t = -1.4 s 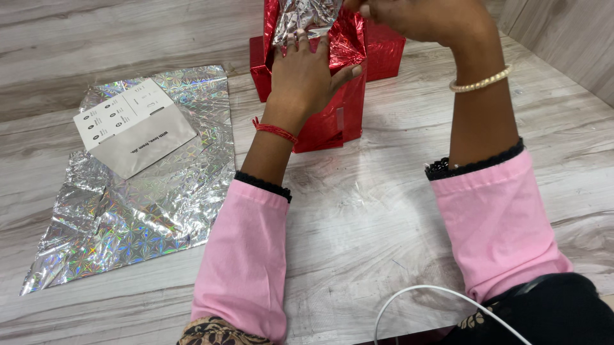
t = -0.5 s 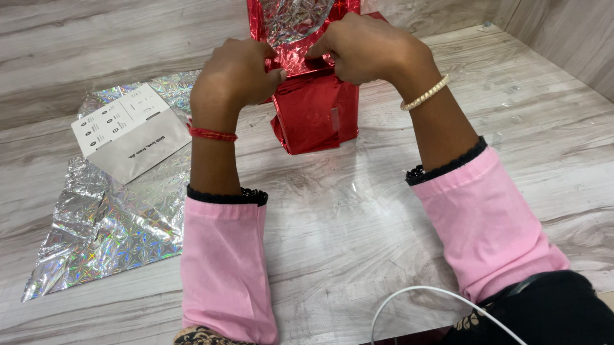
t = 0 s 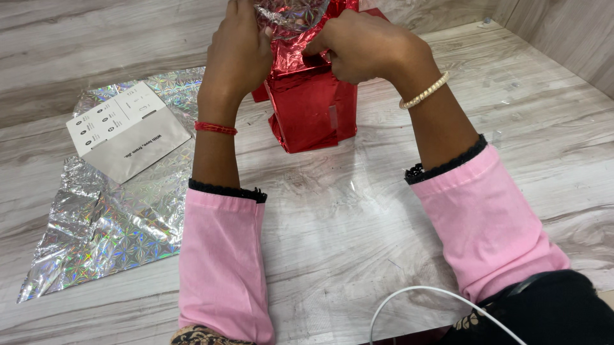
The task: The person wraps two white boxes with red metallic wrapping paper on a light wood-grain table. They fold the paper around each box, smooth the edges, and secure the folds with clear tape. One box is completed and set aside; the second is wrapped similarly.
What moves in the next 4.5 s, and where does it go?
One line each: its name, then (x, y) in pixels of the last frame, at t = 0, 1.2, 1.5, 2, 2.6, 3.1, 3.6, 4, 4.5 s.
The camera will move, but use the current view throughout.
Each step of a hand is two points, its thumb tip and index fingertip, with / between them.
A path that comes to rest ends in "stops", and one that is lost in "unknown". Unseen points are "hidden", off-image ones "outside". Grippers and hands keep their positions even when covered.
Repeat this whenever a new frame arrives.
left hand: (266, 30)/(251, 7) (338, 58)/(321, 30) (340, 58)/(321, 30) (330, 43)/(320, 30) (326, 42)/(322, 26) (302, 68)/(310, 61) (303, 74)/(303, 72) (304, 65)/(304, 64) (317, 46)/(311, 48)
right hand: (341, 58)/(308, 54) (372, 2)/(386, 15) (346, 32)/(333, 13) (343, 30)/(364, 20) (342, 38)/(359, 40) (340, 42)/(362, 41) (340, 42)/(360, 40) (340, 42)/(358, 40) (351, 37)/(351, 24)

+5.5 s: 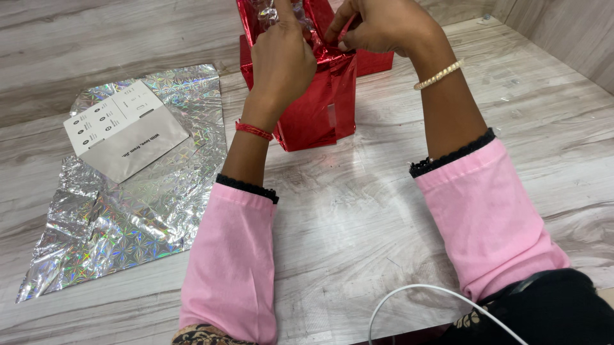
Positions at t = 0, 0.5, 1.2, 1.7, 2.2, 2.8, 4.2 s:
left hand: (296, 40)/outside (293, 42)/outside (285, 27)/(290, 11) (300, 52)/(309, 51) (285, 55)/(287, 57) (243, 12)/(230, 13) (290, 22)/(285, 28)
right hand: (344, 49)/(331, 37) (351, 42)/(315, 39) (346, 45)/(299, 20) (336, 34)/(295, 1) (370, 32)/(338, 36) (337, 45)/(304, 38) (334, 31)/(300, 29)

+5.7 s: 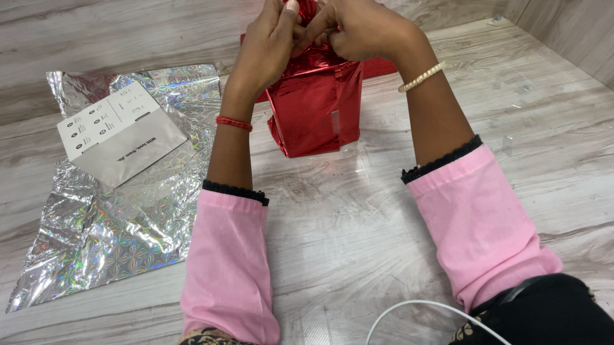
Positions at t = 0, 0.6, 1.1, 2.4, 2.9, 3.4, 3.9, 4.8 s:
left hand: (291, 4)/(296, 11) outside/(292, 7) (245, 42)/(248, 42) (356, 100)/(313, 56) (355, 105)/(318, 66) stops
right hand: (334, 39)/(301, 45) (357, 35)/(325, 37) (354, 35)/(323, 36) (334, 10)/(331, 23) (339, 24)/(343, 9) (342, 19)/(322, 14) (339, 30)/(328, 25) outside/(345, 3)

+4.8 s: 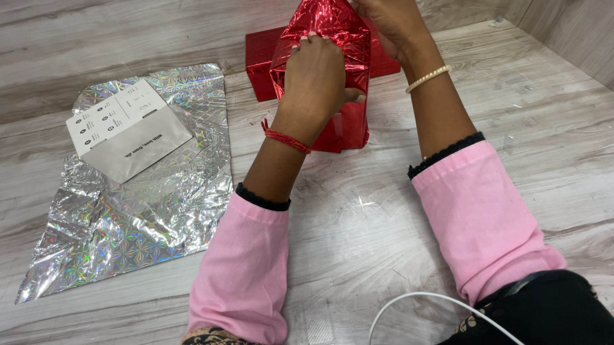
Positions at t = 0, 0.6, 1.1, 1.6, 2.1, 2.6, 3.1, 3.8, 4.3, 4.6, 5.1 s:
left hand: (358, 103)/(323, 66) (359, 102)/(330, 76) (359, 103)/(328, 81) (366, 88)/(326, 47) (323, 28)/(317, 52) (323, 30)/(309, 53) (314, 25)/(308, 29) (288, 42)/(285, 44) (297, 39)/(296, 44) (301, 38)/(298, 36) (298, 39)/(293, 26)
right hand: outside outside outside/(343, 2) (333, 31)/(336, 18) (338, 19)/(343, 11) (330, 33)/(348, 12) (335, 42)/(339, 13) (332, 44)/(327, 1) (333, 44)/(331, 2) (334, 44)/(330, 4) (334, 43)/(327, 25)

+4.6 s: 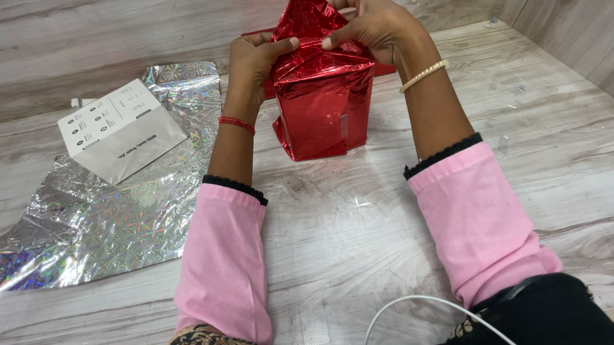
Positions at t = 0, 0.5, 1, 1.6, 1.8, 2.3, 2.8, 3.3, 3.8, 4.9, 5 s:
left hand: (295, 40)/(291, 37) (291, 41)/(286, 28) (284, 44)/(292, 31) (294, 50)/(301, 43) (290, 52)/(303, 48) (307, 58)/(310, 50) (309, 54)/(307, 48) (313, 50)/(308, 43) (314, 45)/(306, 45) (308, 56)/(311, 51) (302, 58)/(312, 54)
right hand: (327, 46)/(323, 7) (327, 44)/(320, 27) (326, 48)/(322, 31) (334, 47)/(323, 41) (339, 48)/(324, 45) (334, 62)/(325, 51) (330, 52)/(327, 49) (322, 30)/(323, 33) (322, 43)/(325, 38) (334, 52)/(324, 50) (344, 52)/(325, 52)

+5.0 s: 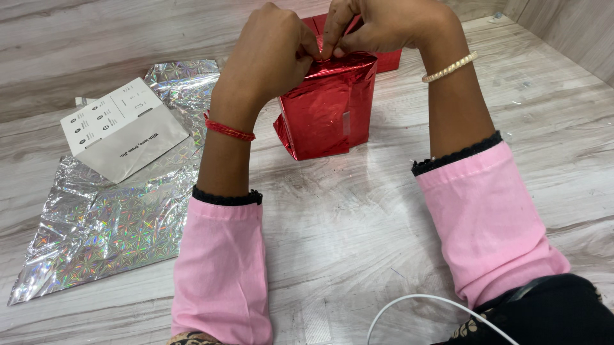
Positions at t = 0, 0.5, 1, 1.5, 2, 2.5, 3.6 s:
left hand: (305, 54)/(316, 50) (287, 83)/(305, 76) (291, 74)/(316, 64) (253, 64)/(279, 37) (295, 75)/(293, 52) (288, 78)/(306, 75) (332, 87)/(317, 55)
right hand: (347, 47)/(329, 49) (359, 45)/(333, 53) (347, 79)/(327, 55) (345, 78)/(328, 56) (345, 79)/(329, 57) (355, 12)/(327, 5) (428, 60)/(407, 40)

